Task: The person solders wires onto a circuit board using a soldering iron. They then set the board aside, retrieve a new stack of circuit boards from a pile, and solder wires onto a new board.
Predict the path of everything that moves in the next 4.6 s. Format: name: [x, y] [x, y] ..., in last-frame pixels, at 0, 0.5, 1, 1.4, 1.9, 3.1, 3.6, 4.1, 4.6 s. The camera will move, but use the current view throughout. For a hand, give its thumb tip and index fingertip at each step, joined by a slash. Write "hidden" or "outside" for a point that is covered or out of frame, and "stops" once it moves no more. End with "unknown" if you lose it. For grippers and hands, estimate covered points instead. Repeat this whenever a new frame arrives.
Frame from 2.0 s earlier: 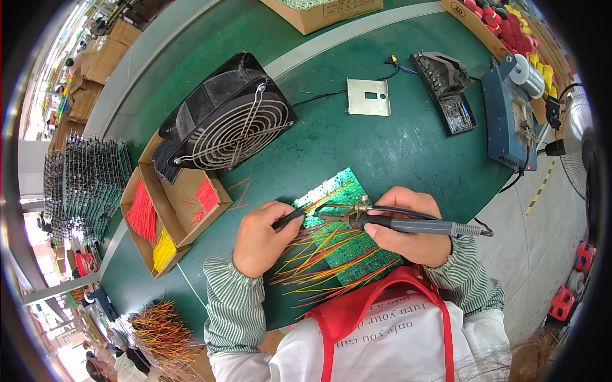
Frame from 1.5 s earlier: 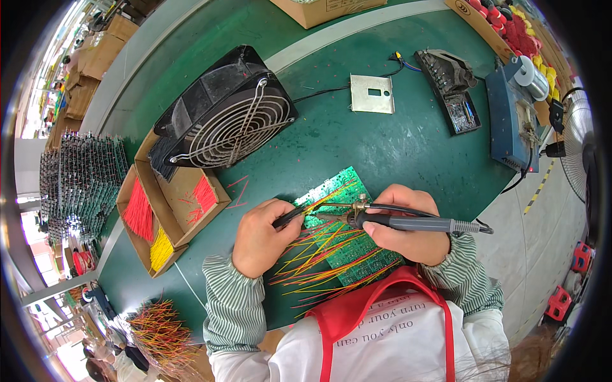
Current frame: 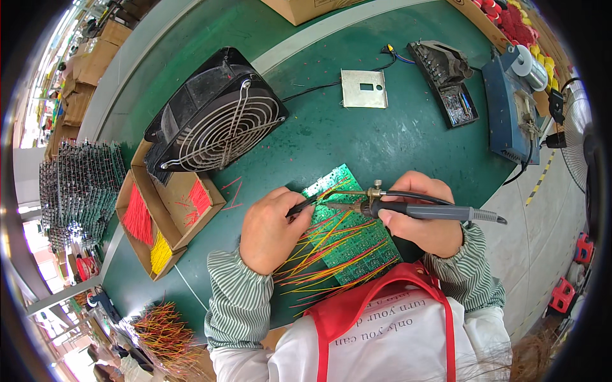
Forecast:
gray soldering iron: [413, 210] [424, 209] [423, 205] [422, 204] [434, 203] [445, 198] [451, 217] [440, 233] [436, 236]
bunch of black wires: [299, 207] [267, 190] [314, 198] [315, 197] [314, 198] hidden [311, 220] [294, 232] [324, 234]
left hand: [307, 210]/[300, 205] [275, 198]/[268, 192] [320, 201]/[314, 196] stops
right hand: [383, 216]/[389, 205] [398, 214]/[404, 204] [399, 209]/[404, 199] [397, 209]/[403, 199] [409, 207]/[415, 197] [421, 201]/[425, 191] [426, 220]/[432, 208] [415, 237]/[421, 222] [410, 240]/[418, 224]

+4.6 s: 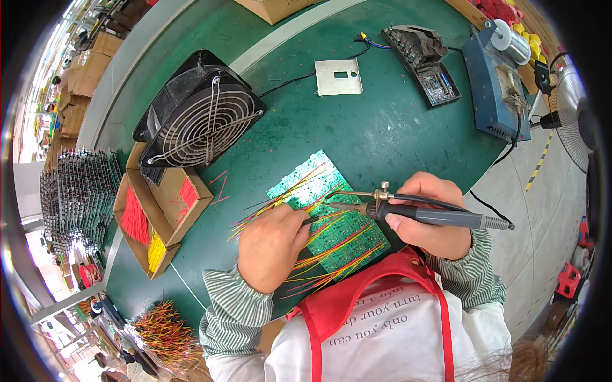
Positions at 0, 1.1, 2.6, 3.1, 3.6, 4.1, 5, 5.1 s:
gray soldering iron: [419, 215] [382, 229] [387, 241] [408, 237] [418, 228] [396, 232] [393, 222] [399, 222]
bunch of black wires: [308, 222] [316, 236] [274, 234] [281, 231] [306, 228] [280, 233] stops
left hand: [306, 225]/[300, 218] [319, 244]/[314, 233] [287, 235]/[281, 231] [289, 233]/[283, 232] [303, 235]/[297, 231] [292, 233]/[284, 229] stops
right hand: [391, 220]/[399, 204] [354, 240]/[361, 205] [358, 252]/[367, 219] [383, 243]/[394, 225] [394, 234]/[403, 216] [370, 239]/[377, 224] [367, 233]/[373, 219] [371, 231]/[378, 219]

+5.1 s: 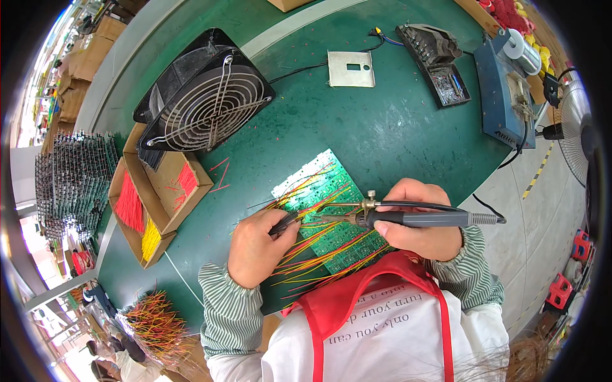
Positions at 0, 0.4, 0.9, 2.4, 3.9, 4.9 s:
gray soldering iron: [406, 219] [419, 218] [407, 214] [437, 207] [449, 205] [442, 205]
bunch of black wires: [283, 224] [277, 222] [300, 212] [313, 206] [307, 189] [332, 185]
left hand: [294, 227]/[286, 223] [276, 222]/[269, 216] [309, 217]/[299, 212] [312, 206]/[304, 203] [309, 190]/[302, 184] [333, 194]/[325, 188]
right hand: [378, 227]/[386, 215] [393, 226]/[399, 215] [381, 220]/[387, 209] [409, 211]/[414, 200] [425, 208]/[430, 197] [418, 207]/[423, 196]

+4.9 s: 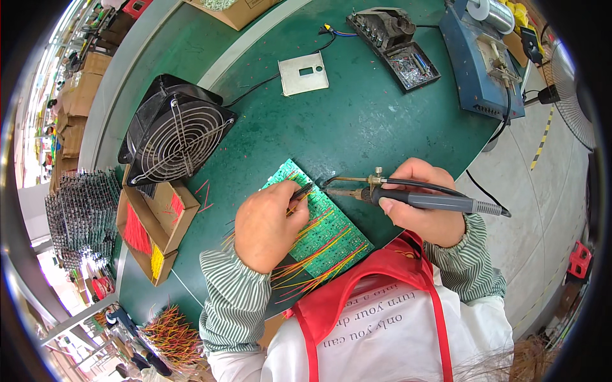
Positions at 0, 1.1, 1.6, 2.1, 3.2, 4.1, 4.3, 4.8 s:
gray soldering iron: [413, 199] [419, 199] [413, 232] [385, 254] [379, 250] [391, 239] [396, 239] [411, 230]
bunch of black wires: [300, 193] [296, 197] [233, 256] [277, 255] [276, 254] [289, 243] [289, 243] [300, 235]
left hand: [302, 201]/[294, 197] [304, 201]/[295, 196] [246, 258]/[241, 250] [285, 253]/[278, 251] [284, 256]/[280, 250] [298, 244]/[289, 241] [296, 244]/[289, 240] [302, 238]/[294, 234]
right hand: [385, 205]/[391, 192] [391, 206]/[399, 191] [388, 241]/[395, 223] [359, 262]/[367, 246] [352, 258]/[360, 242] [366, 247]/[374, 234] [370, 248]/[378, 232] [386, 238]/[392, 224]

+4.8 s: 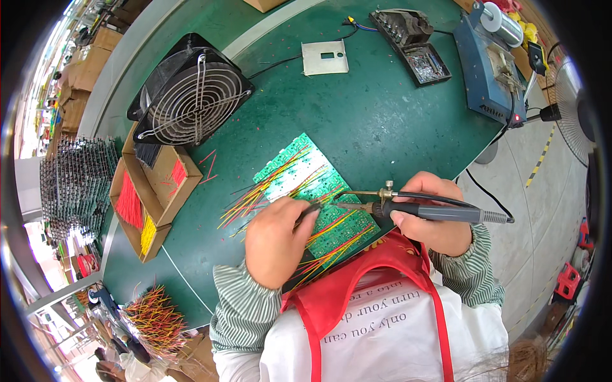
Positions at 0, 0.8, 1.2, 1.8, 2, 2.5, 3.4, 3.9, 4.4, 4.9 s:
gray soldering iron: [422, 211] [430, 210] [439, 203] [443, 203] [443, 211] [423, 213] [433, 232] [404, 249] [403, 248] [419, 245]
bunch of black wires: [308, 211] [284, 205] [325, 199] [325, 197] [276, 203] [306, 208] [293, 214] [294, 250] [295, 248] [284, 245]
left hand: [310, 215]/[302, 209] [285, 203]/[279, 199] [330, 202]/[323, 196] [330, 200]/[323, 195] [286, 200]/[280, 194] [315, 212]/[308, 205] [302, 220]/[294, 212] [305, 250]/[300, 246] [303, 250]/[298, 244] [287, 243]/[282, 240]
right hand: [397, 217]/[404, 204] [406, 213]/[412, 201] [414, 208]/[421, 196] [419, 208]/[426, 197] [418, 217]/[424, 204] [397, 217]/[403, 207] [407, 236]/[416, 222] [380, 257]/[387, 242] [379, 253]/[388, 240] [395, 250]/[404, 239]

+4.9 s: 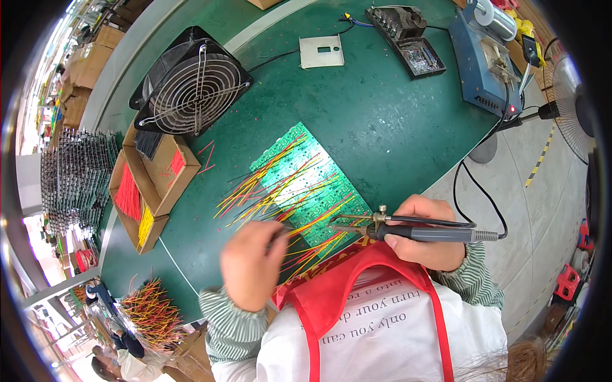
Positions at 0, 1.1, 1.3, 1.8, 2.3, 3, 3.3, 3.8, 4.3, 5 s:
gray soldering iron: [414, 233] [423, 229] [427, 227] [426, 221] [433, 221] [443, 214] [441, 213] [447, 217] [440, 223] [430, 218]
green circuit board with wires: [310, 188] [310, 188] [310, 188] [310, 188] [310, 188] [310, 188] [310, 188] [310, 188] [307, 185] [293, 156]
bunch of black wires: [277, 236] [300, 230] [263, 220] [320, 218] [316, 220] [332, 205] [332, 204] [281, 236] [319, 246] [297, 215]
left hand: [280, 234]/[276, 230] [300, 228]/[294, 223] [278, 217]/[274, 213] [326, 220]/[319, 216] [315, 219]/[309, 213] [340, 208]/[332, 205] [340, 207]/[332, 205] [288, 240]/[285, 236] [320, 264]/[322, 257] [294, 221]/[291, 217]
right hand: [389, 239]/[398, 228] [397, 233]/[406, 222] [404, 231]/[411, 220] [402, 225]/[409, 215] [413, 226]/[418, 213] [421, 216]/[426, 204] [420, 216]/[426, 205] [426, 220]/[432, 207] [415, 227]/[421, 213] [404, 222]/[412, 208]

